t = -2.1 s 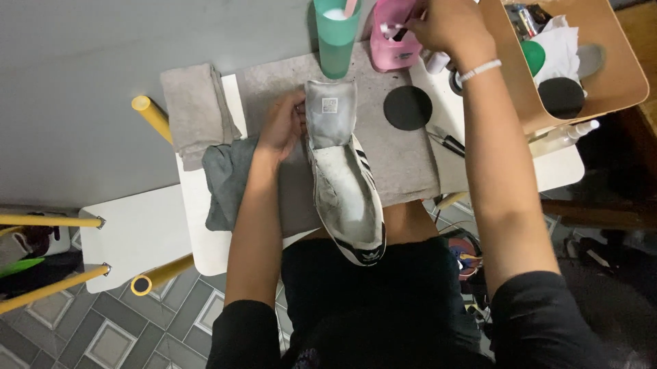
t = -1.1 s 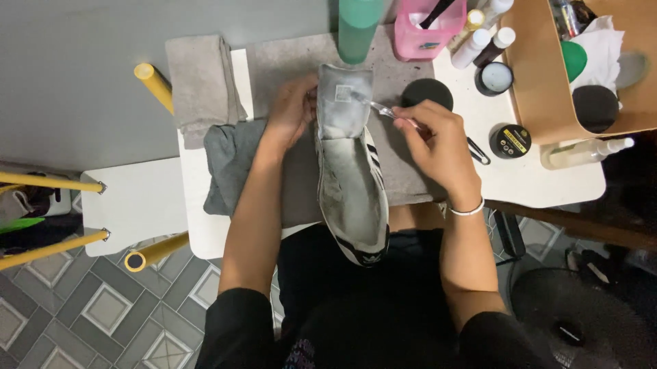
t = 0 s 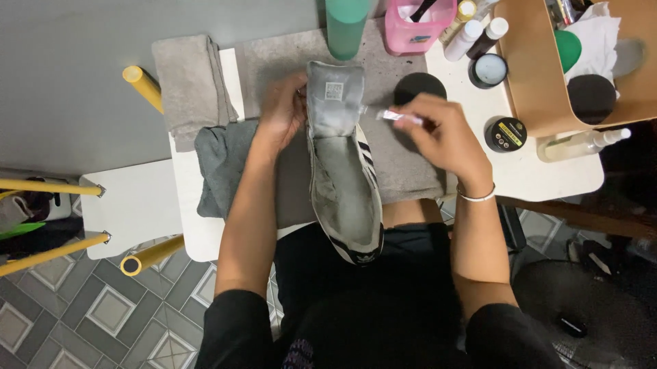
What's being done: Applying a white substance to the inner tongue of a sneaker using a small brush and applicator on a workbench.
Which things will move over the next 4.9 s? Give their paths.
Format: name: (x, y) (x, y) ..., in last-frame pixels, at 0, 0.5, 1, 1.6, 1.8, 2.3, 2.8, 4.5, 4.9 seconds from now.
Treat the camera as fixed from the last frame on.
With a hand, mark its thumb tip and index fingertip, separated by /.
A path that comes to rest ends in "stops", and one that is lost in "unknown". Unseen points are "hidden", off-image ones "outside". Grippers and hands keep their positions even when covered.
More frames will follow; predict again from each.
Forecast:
small clear toothbrush: (394, 116) (391, 120) (384, 93) (358, 91) (357, 101) (356, 98) (365, 100) hidden (394, 84)
left hand: (305, 75)/(313, 84) (305, 79)/(311, 87) (305, 79)/(313, 88) (306, 80)/(313, 92) (305, 78)/(315, 91) (304, 79)/(313, 90) (305, 77)/(313, 92) (308, 78)/(304, 93) (296, 79)/(290, 91)
right hand: (398, 118)/(392, 115) (389, 117)/(384, 113) (390, 102)/(386, 100) (363, 103)/(358, 100) (357, 110)/(352, 107) (357, 103)/(351, 98) (363, 110)/(358, 107) unknown

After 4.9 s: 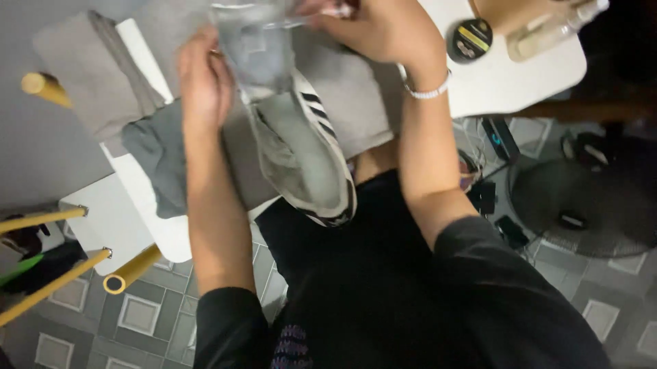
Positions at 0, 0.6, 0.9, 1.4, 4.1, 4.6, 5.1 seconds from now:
white sneaker with black stripes: (285, 119) (293, 126) (292, 126) (292, 127) (292, 123) (293, 124) (299, 123)
small clear toothbrush: (313, 10) (320, 51) (325, 76) (321, 63) hidden hidden hidden
left hand: (211, 35)/(210, 52) (218, 34)/(218, 58) (215, 34)/(222, 58) (217, 33)/(229, 50) (220, 32)/(229, 38) (223, 35)/(232, 41) (226, 31)/(235, 41)
right hand: (315, 21)/(304, 17) (320, 66)/(315, 61) (328, 71)/(319, 64) (327, 71)/(319, 67) unknown

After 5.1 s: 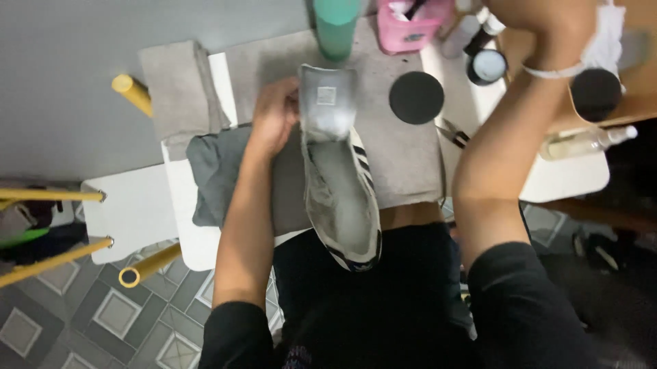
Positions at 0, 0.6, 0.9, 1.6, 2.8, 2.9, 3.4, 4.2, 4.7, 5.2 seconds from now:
small clear toothbrush: hidden (338, 61) (343, 75) (327, 76) (337, 67) (342, 77) (338, 61) (339, 60) (345, 86) (345, 75)
left hand: (296, 81)/(302, 90) (290, 82)/(303, 92) (290, 85)/(309, 87) (291, 85)/(299, 101) (291, 86)/(311, 89) (292, 87)/(312, 90) (291, 88)/(314, 88) (293, 89)/(316, 86) (293, 87)/(304, 100) (293, 86)/(307, 98)

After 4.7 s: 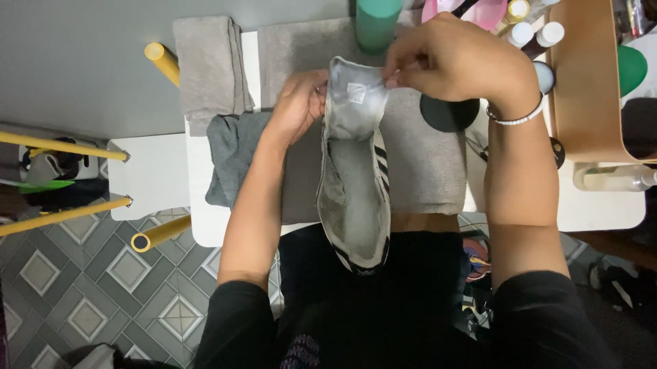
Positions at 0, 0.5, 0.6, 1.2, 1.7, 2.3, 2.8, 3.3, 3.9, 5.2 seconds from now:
small clear toothbrush: (383, 81) (385, 69) (392, 75) (406, 77) (384, 48) (378, 54) (393, 62) (395, 59) (380, 56) (398, 68)
left hand: (327, 74)/(337, 89) (328, 73)/(340, 88) (326, 74)/(342, 87) (326, 75)/(341, 85) (326, 74)/(346, 78) (327, 76)/(332, 91) (328, 75)/(330, 91) (328, 74)/(333, 89) (328, 74)/(323, 94) (328, 79)/(325, 96)
right hand: (399, 66)/(389, 75) (396, 66)/(395, 72) (398, 71)/(399, 77) (413, 76)/(421, 81) (403, 44)/(404, 47) (391, 53)/(392, 58) (402, 58)/(402, 60) (406, 56)/(410, 60) (397, 51)/(396, 56) (410, 64)/(404, 67)

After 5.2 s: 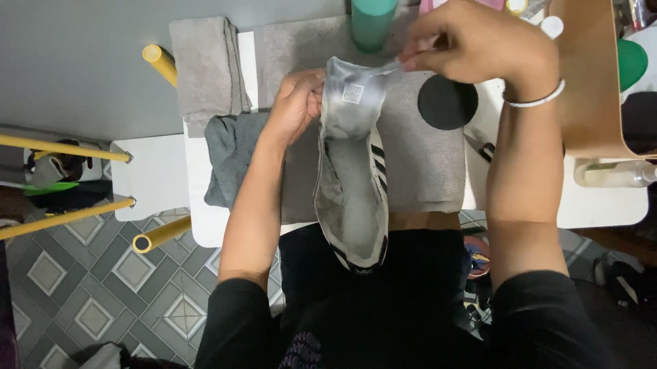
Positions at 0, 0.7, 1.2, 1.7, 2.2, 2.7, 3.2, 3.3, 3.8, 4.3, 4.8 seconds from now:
small clear toothbrush: (395, 67) (473, 11) (450, 28) (426, 47) (400, 67) (407, 101) (408, 106) (413, 97) (417, 63) (412, 73) (409, 56)
left hand: (325, 78)/(323, 96) (323, 79)/(319, 96) (322, 75)/(319, 90) (323, 76)/(326, 87) (318, 68)/(331, 78) (318, 65)/(324, 79) (319, 67)/(330, 79) (321, 66)/(330, 78) (318, 67)/(306, 96) (320, 67)/(320, 87) (319, 68)/(328, 82)
right hand: (407, 62)/(401, 65) (492, 13)/(512, 27) (479, 3)/(491, 8) outside (407, 66)/(403, 63) (412, 100)/(410, 96) (420, 104)/(415, 95) (418, 110)/(411, 101) (419, 75)/(420, 72) (423, 71)/(416, 63) (414, 66)/(411, 61)

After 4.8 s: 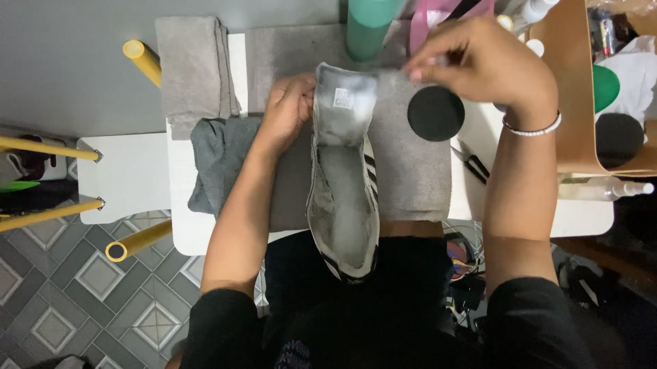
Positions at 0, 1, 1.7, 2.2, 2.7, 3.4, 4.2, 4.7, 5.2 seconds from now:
small clear toothbrush: (407, 72) (378, 83) (375, 71) (372, 81) (377, 94) (375, 108) (371, 143) (379, 147) (385, 157)
left hand: (314, 77)/(323, 92) (317, 80)/(339, 89) (315, 82)/(323, 97) (314, 80)/(322, 99) (316, 80)/(329, 92) (315, 79)/(331, 91) (313, 82)/(312, 101) (312, 85)/(307, 105) (313, 82)/(317, 100)
right hand: (410, 81)/(408, 76) (394, 66)/(386, 78) (391, 73)/(382, 82) (384, 85)/(388, 93) (385, 93)/(378, 98) (390, 101)/(382, 108) (374, 154)/(371, 150) (384, 150)/(381, 147) (396, 152)/(387, 149)

